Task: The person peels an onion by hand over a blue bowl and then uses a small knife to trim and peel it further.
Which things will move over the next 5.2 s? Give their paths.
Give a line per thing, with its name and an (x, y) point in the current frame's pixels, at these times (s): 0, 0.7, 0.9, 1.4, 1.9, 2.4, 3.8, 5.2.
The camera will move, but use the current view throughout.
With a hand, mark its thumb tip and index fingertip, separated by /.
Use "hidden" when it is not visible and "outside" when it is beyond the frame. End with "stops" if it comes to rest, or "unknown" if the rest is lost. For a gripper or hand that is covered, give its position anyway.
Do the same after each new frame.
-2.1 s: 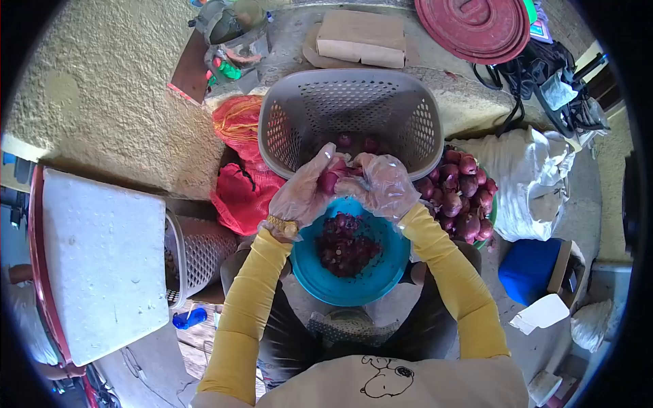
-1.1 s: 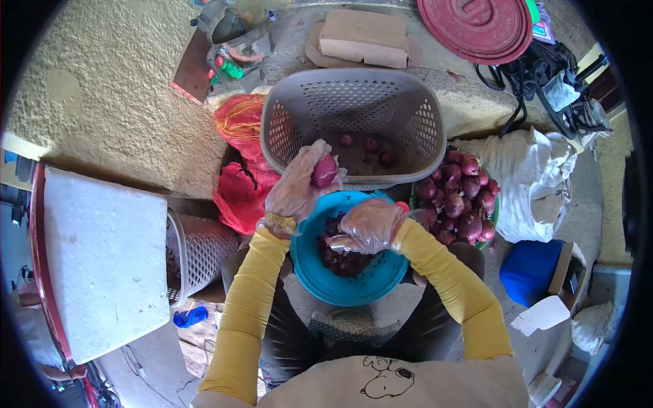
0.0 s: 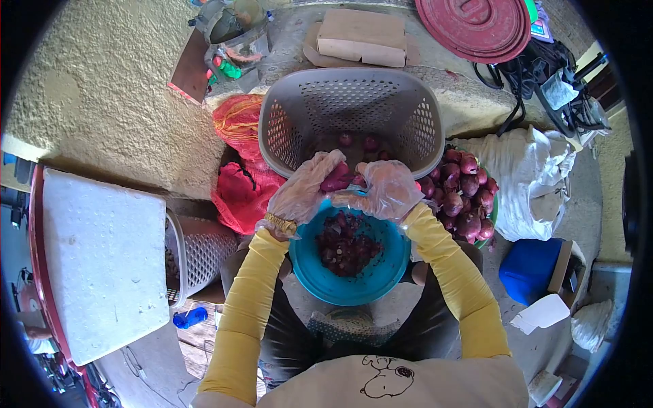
small red-handled knife: (363, 181) (365, 190) (366, 191) (361, 203) (367, 187) (364, 188) (359, 207) (358, 213)
left hand: (331, 190)/(343, 159) (339, 194)/(345, 162) (340, 191)/(348, 173) (332, 199)/(346, 163) (337, 198)/(339, 157) (337, 201)/(343, 162) (344, 198)/(334, 150) (339, 181)/(339, 155)
right hand: (338, 206)/(366, 183) (343, 213)/(365, 194) (344, 209)/(366, 192) (343, 223)/(365, 204) (342, 214)/(366, 182) (342, 211)/(365, 185) (341, 244)/(362, 213) (341, 232)/(363, 208)

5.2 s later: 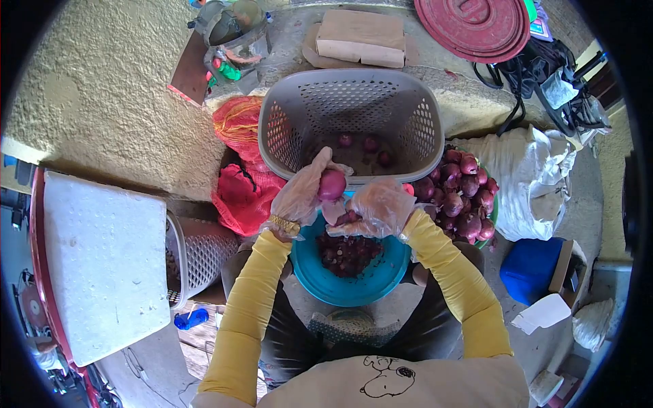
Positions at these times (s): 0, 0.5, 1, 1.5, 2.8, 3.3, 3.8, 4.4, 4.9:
glossy purple onion: (331, 184) (330, 176) (336, 165) (335, 166) hidden hidden (319, 151) stops
reddish onion with dry skin: hidden hidden hidden hidden hidden (467, 162) (377, 175) (315, 172) (318, 171)
small red-handled knife: (357, 214) (367, 223) (374, 224) (376, 224) (473, 157) (478, 158) (400, 168) (370, 199) (376, 227)
left hand: (339, 182)/(338, 157) (321, 156)/(337, 159) (349, 180)/(348, 144) (350, 178)/(344, 150) (305, 140)/(320, 137) (308, 139)/(322, 138) (379, 199)/(375, 154) (327, 183)/(324, 163) (328, 181)/(324, 160)
right hand: (340, 233)/(363, 209) (353, 255)/(371, 227) (361, 249)/(372, 226) (362, 246)/(374, 231) (457, 164)/(467, 156) (460, 165)/(468, 159) (378, 177)/(375, 173) (374, 182)/(365, 206) (351, 215)/(369, 223)

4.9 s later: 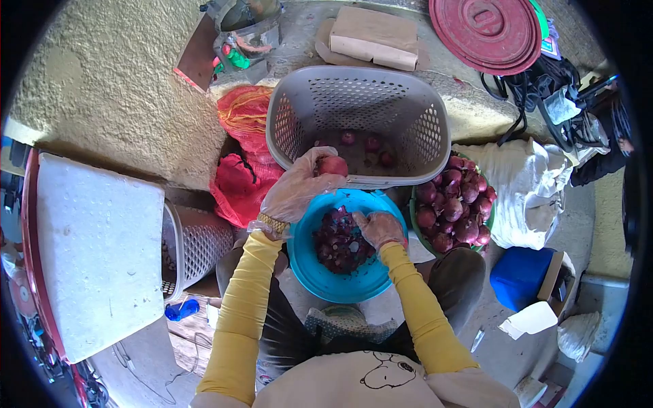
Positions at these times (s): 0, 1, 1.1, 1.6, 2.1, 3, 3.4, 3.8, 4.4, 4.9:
reddish onion with dry skin: (332, 168) (328, 157) (323, 156) (325, 156) (334, 184) (340, 198) (345, 204) (345, 208) (345, 216) (343, 223)
small red-handled knife: (377, 226) hidden hidden (378, 235) (382, 213) (362, 211) (363, 215) (361, 220) (359, 228) (354, 228)
left hand: (342, 180)/(337, 158) (317, 144)/(338, 141) (311, 143)/(333, 139) (317, 142)/(327, 136) (344, 199)/(333, 165) (347, 212)/(341, 171) (349, 216)/(347, 178) (351, 219)/(346, 186) (350, 227)/(345, 194) (348, 235)/(347, 202)
right hand: (355, 213)/(370, 222) (359, 294)/(373, 271) (362, 282)/(370, 264) (370, 232)/(372, 231) (376, 234)/(388, 201) (363, 241)/(378, 203) (359, 247)/(372, 209) (359, 254)/(367, 216) (357, 257)/(364, 221) (349, 258)/(356, 223)

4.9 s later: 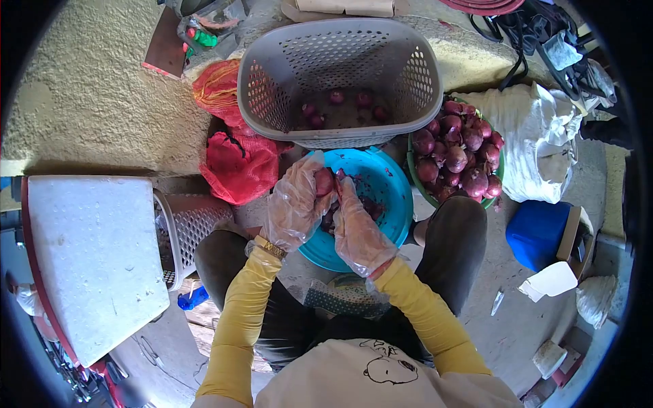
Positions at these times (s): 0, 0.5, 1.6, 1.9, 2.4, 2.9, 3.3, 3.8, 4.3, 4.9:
reddish onion with dry skin: (322, 182) (316, 179) (305, 166) (302, 159) (316, 162) (320, 168) (323, 171) (325, 181) (328, 188) (322, 179)
small red-handled knife: (340, 188) (347, 201) (344, 170) (344, 144) (340, 162) (342, 160) (341, 164) (343, 171) stops
left hand: (332, 196)/(322, 157) (331, 192)/(315, 160) (284, 149)/(316, 150) (280, 140)/(303, 138) (292, 141)/(323, 145) (301, 143)/(326, 152) (308, 156)/(326, 146) (310, 149)/(332, 159) (321, 180)/(324, 165) (323, 174)/(325, 158)
right hand: (339, 221)/(341, 181) (345, 224)/(355, 192) (332, 185)/(343, 173) (339, 152)/(329, 149) (334, 193)/(344, 159) (329, 196)/(345, 159) (329, 201)/(343, 160) (333, 207)/(341, 167) (332, 210)/(349, 171) (327, 205)/(343, 171)

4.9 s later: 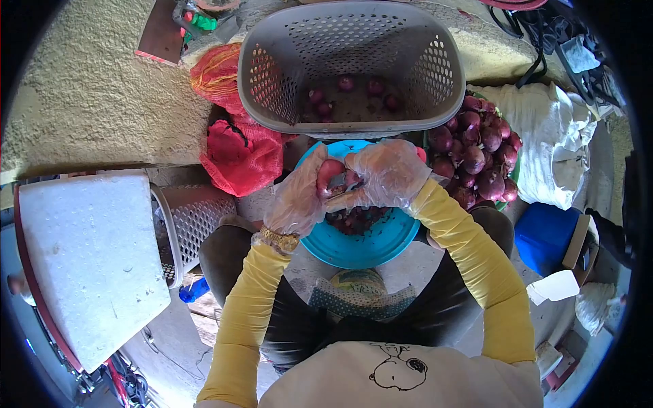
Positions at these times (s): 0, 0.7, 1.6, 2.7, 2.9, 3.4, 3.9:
reddish onion with dry skin: (332, 178) (330, 171) (315, 157) (318, 171) (316, 170) (308, 167) (308, 165)
small red-handled knife: (354, 176) (354, 169) (346, 161) (350, 165) (346, 167) (338, 165) (334, 167)
left hand: (334, 174)/(335, 155) (312, 142)/(340, 151) (291, 137)/(316, 137) (297, 135)/(315, 125) (339, 171)/(303, 122) (287, 153)/(276, 127) (278, 147)/(298, 127)
right hand: (337, 211)/(355, 172) (338, 199)/(360, 166) (316, 190)/(337, 155) (329, 201)/(344, 165) (321, 202)/(315, 140) (306, 196)/(321, 168) (309, 194)/(325, 161)

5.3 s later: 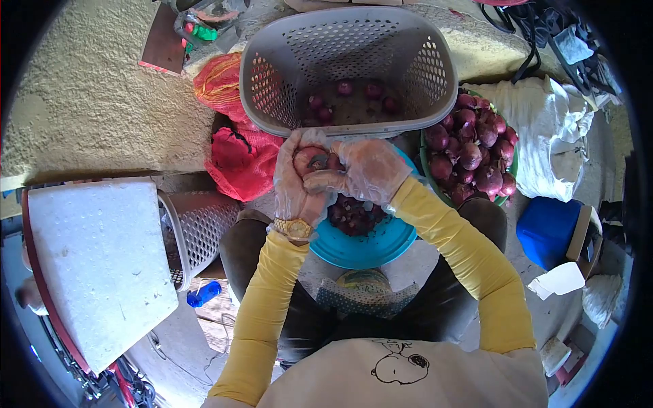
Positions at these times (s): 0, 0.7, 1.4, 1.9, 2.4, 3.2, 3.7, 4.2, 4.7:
reddish onion with dry skin: (311, 163) (309, 161) (306, 163) (298, 160) (299, 156) (285, 146) (295, 148) (325, 164) (313, 150)
small red-handled knife: (337, 161) (336, 158) (333, 168) (358, 154) (354, 136) (308, 146) (336, 121) (350, 152) (341, 167)
left hand: (292, 135)/(316, 142) (315, 152)/(301, 129) (269, 145)/(289, 142) (273, 138)/(287, 136) (277, 138)/(287, 133) (261, 132)/(274, 122) (276, 134)/(289, 124) (304, 122)/(341, 136) (291, 130)/(316, 132)
right hand: (309, 188)/(323, 152) (306, 178)/(318, 159) (305, 187)/(330, 178) (334, 172)/(360, 157) (337, 151)/(355, 136) (325, 164)/(307, 119) (336, 134)/(333, 115) (334, 190)/(339, 144) (318, 195)/(337, 180)

